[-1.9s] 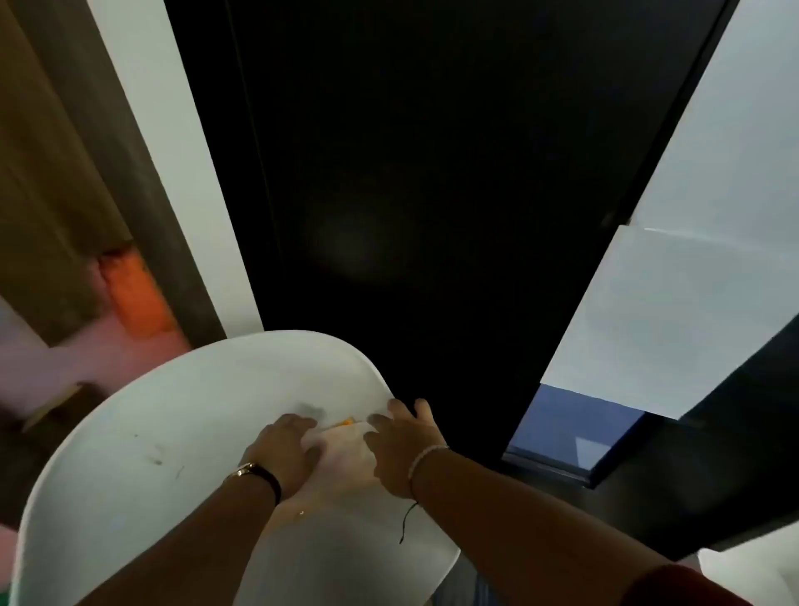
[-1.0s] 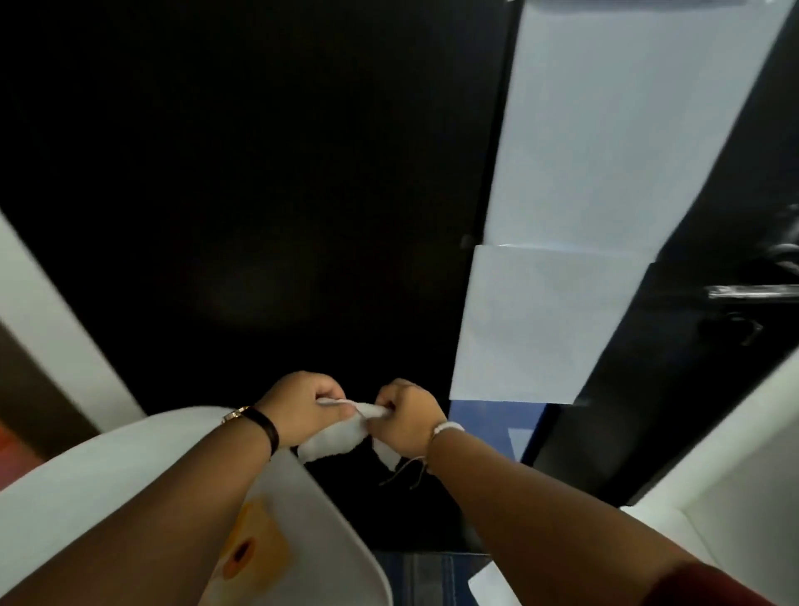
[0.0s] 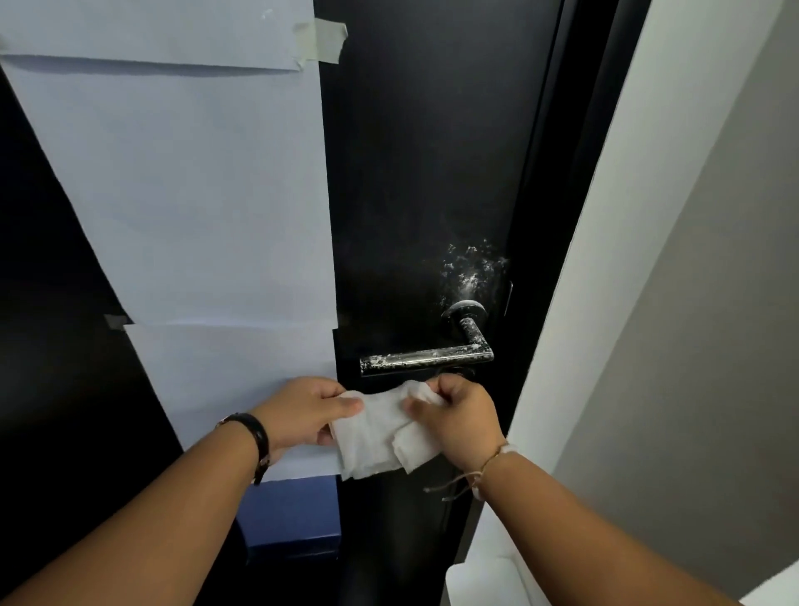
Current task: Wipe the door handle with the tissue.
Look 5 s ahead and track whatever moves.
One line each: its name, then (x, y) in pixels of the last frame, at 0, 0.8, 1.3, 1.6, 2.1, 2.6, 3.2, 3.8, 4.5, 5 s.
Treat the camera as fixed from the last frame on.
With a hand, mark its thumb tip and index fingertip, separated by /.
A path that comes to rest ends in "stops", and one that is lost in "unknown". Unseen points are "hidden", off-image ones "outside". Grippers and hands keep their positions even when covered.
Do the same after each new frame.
white tissue: (381, 431) (406, 373) (375, 388) (368, 392) (374, 401) (367, 393) (362, 394) hidden hidden (380, 401)
left hand: (361, 407)/(362, 415) (354, 347)/(361, 339) (363, 355)/(367, 345) (361, 356)/(367, 348) (361, 360)/(364, 352) (358, 362)/(366, 351) (359, 361)/(366, 352) (349, 351)/(360, 347) (341, 349)/(351, 343) (345, 334)/(367, 335)
right hand: (405, 399)/(419, 406) (427, 335)/(400, 331) (386, 369)/(378, 346) (387, 373)/(372, 348) (365, 364)/(366, 355) (376, 384)/(368, 355) (370, 388)/(368, 356) (374, 374)/(363, 363) (365, 365)/(368, 375) (388, 383)/(380, 347)

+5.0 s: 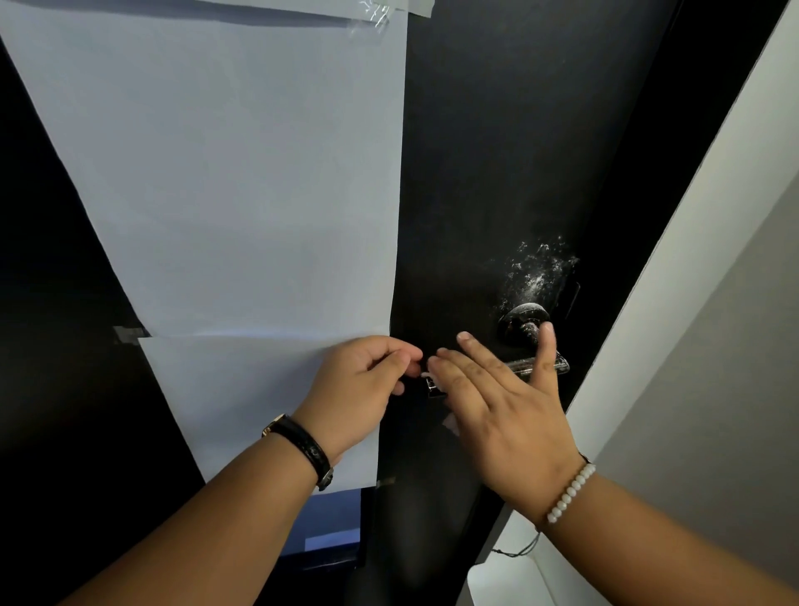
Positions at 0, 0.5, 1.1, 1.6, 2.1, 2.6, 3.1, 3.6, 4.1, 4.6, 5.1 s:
white tissue: (451, 422) (473, 401) hidden hidden hidden (480, 376) (485, 373) (490, 370) (495, 367) (502, 366) (513, 368)
left hand: (404, 345)/(428, 345) (439, 318)/(458, 333) (432, 320)/(455, 336) (438, 323)/(454, 338) (442, 324)/(456, 336) (449, 334)/(463, 342) (479, 314)/(491, 320) (468, 324)/(484, 324) (467, 326)/(484, 326) (465, 325)/(483, 325) (480, 332)/(503, 318)
right hand: (454, 399)/(439, 358) (467, 372)/(455, 359) (463, 386)/(469, 367) (464, 373)/(462, 374) (475, 370)/(477, 369) (486, 368)/(494, 362) (493, 370)/(500, 353) (482, 372)/(499, 362) (509, 368)/(519, 360) (511, 362)/(520, 359) (519, 383)/(531, 343)

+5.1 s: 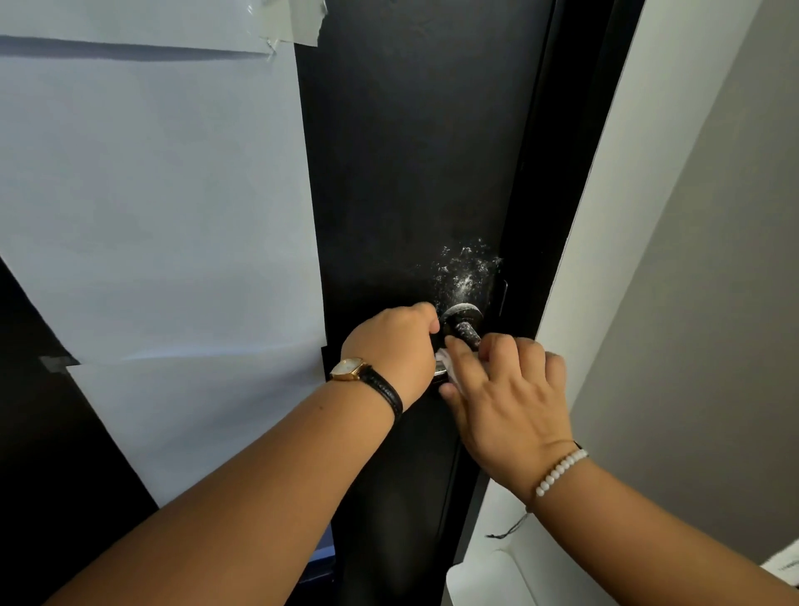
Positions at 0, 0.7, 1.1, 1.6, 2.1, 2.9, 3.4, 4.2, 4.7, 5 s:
white tissue: (446, 366) (473, 360) (488, 357) (486, 359) (467, 355) (452, 333) (454, 336) (459, 344) stops
right hand: (450, 380)/(463, 341) (444, 383)/(430, 367) (495, 353)/(484, 358) (494, 350)/(475, 342) (494, 355)/(462, 344) (450, 328)/(471, 330) (453, 312)/(467, 325) (447, 325)/(475, 331) (456, 343)/(473, 344) (463, 341)/(483, 356)

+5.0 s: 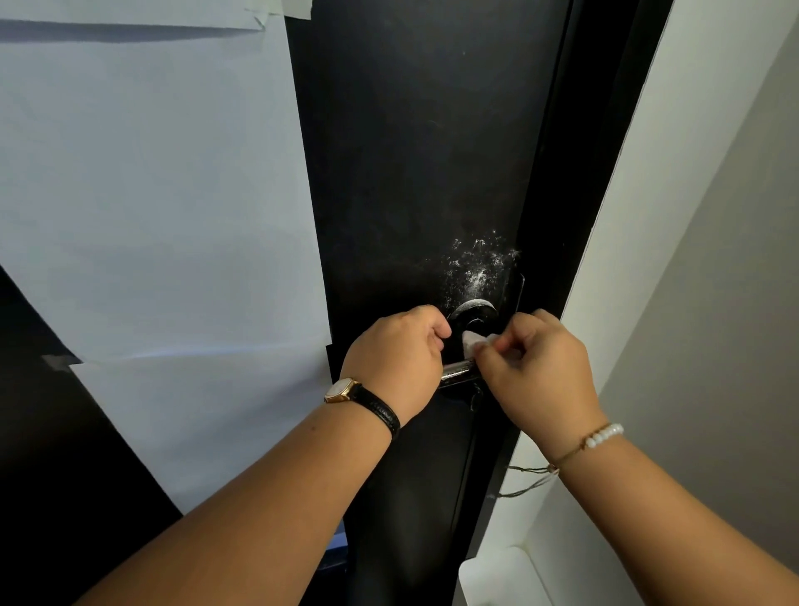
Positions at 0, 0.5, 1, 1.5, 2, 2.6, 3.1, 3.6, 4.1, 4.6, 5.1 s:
white tissue: (476, 344) (462, 325) (485, 317) (478, 297) (449, 304) (481, 299) (495, 308) (488, 277) (443, 305) (450, 311) (467, 330)
left hand: (422, 326)/(450, 324) (426, 325)/(451, 325) (421, 325)/(447, 326) (422, 325)/(451, 324) (424, 328)/(450, 326) (421, 325)/(450, 324) (418, 324)/(447, 322) (420, 324)/(447, 323) (416, 326)/(434, 326) (433, 324)/(440, 299) (447, 328)/(459, 313)
right hand: (475, 341)/(497, 357) (467, 314)/(475, 314) (483, 307)/(497, 318) (482, 297)/(468, 278) (462, 323)/(444, 319) (494, 297)/(478, 294) (500, 304)/(494, 299) (498, 285)/(485, 276) (466, 337)/(432, 338) (465, 325)/(429, 325) (515, 322)/(490, 302)

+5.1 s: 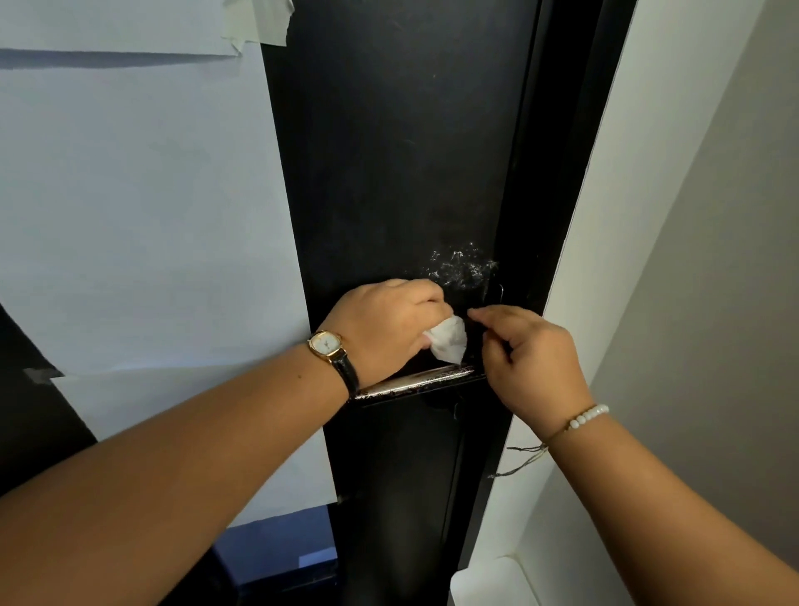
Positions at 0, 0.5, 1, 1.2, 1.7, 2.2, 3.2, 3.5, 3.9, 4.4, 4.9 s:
white tissue: (447, 339) (455, 339) (462, 335) (476, 318) (474, 329) (448, 366) (437, 358) (445, 362) (439, 371) (458, 304) (463, 328)
left hand: (427, 337)/(440, 322) (438, 337)/(435, 340) (458, 316)/(469, 326) (457, 316)/(469, 304) (413, 325)/(452, 301) (396, 318)/(431, 308) (425, 371)/(420, 389) (431, 370)/(424, 385) (439, 350)/(425, 356) (421, 308)/(426, 306) (465, 312)/(458, 316)
right hand: (493, 331)/(470, 311) (499, 328)/(469, 309) (466, 325)/(469, 330) (484, 334)/(494, 347) (485, 336)/(474, 320) (454, 381)/(450, 364) (444, 353)/(476, 355) (457, 367)/(481, 363) (493, 378)/(478, 360) (476, 354)/(460, 346) (452, 335)/(454, 296)

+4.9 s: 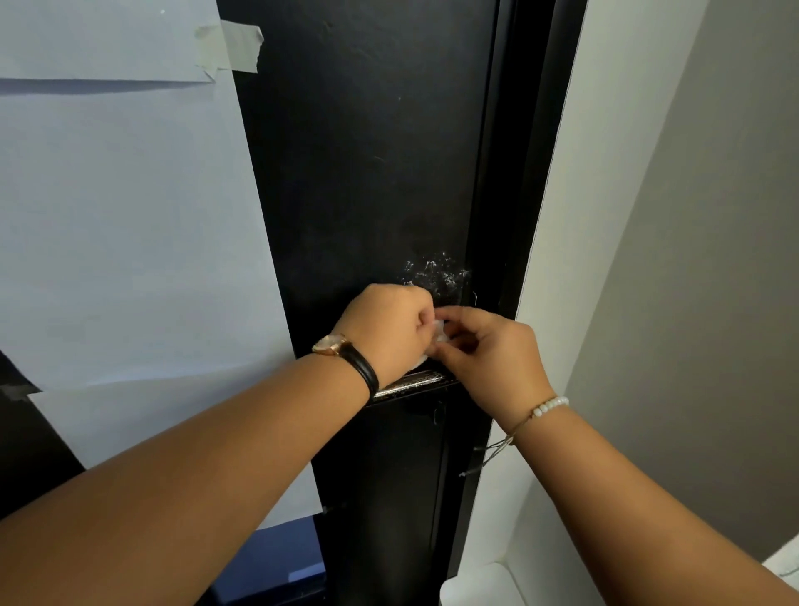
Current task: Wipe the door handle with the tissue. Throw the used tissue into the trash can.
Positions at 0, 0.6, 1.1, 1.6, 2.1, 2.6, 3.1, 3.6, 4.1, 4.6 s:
white tissue: (438, 335) (419, 304) (442, 317) (408, 327) (397, 340) (422, 314) (408, 337) (441, 349) (453, 315) (512, 410)
left hand: (439, 320)/(433, 324) (385, 284)/(403, 267) (424, 348)/(403, 270) (402, 345)/(364, 256) (382, 348)/(367, 256) (385, 351)/(371, 263) (387, 349)/(373, 264) (383, 351)/(377, 266) (439, 336)/(440, 296) (496, 376)/(511, 353)
right hand: (428, 342)/(429, 305) (423, 293)/(418, 290) (432, 314)/(449, 317) (416, 316)/(413, 314) (397, 336)/(397, 339) (418, 334)/(418, 324) (411, 339)/(413, 350) (447, 347)/(446, 357) (454, 296)/(461, 299) (519, 381)/(504, 391)

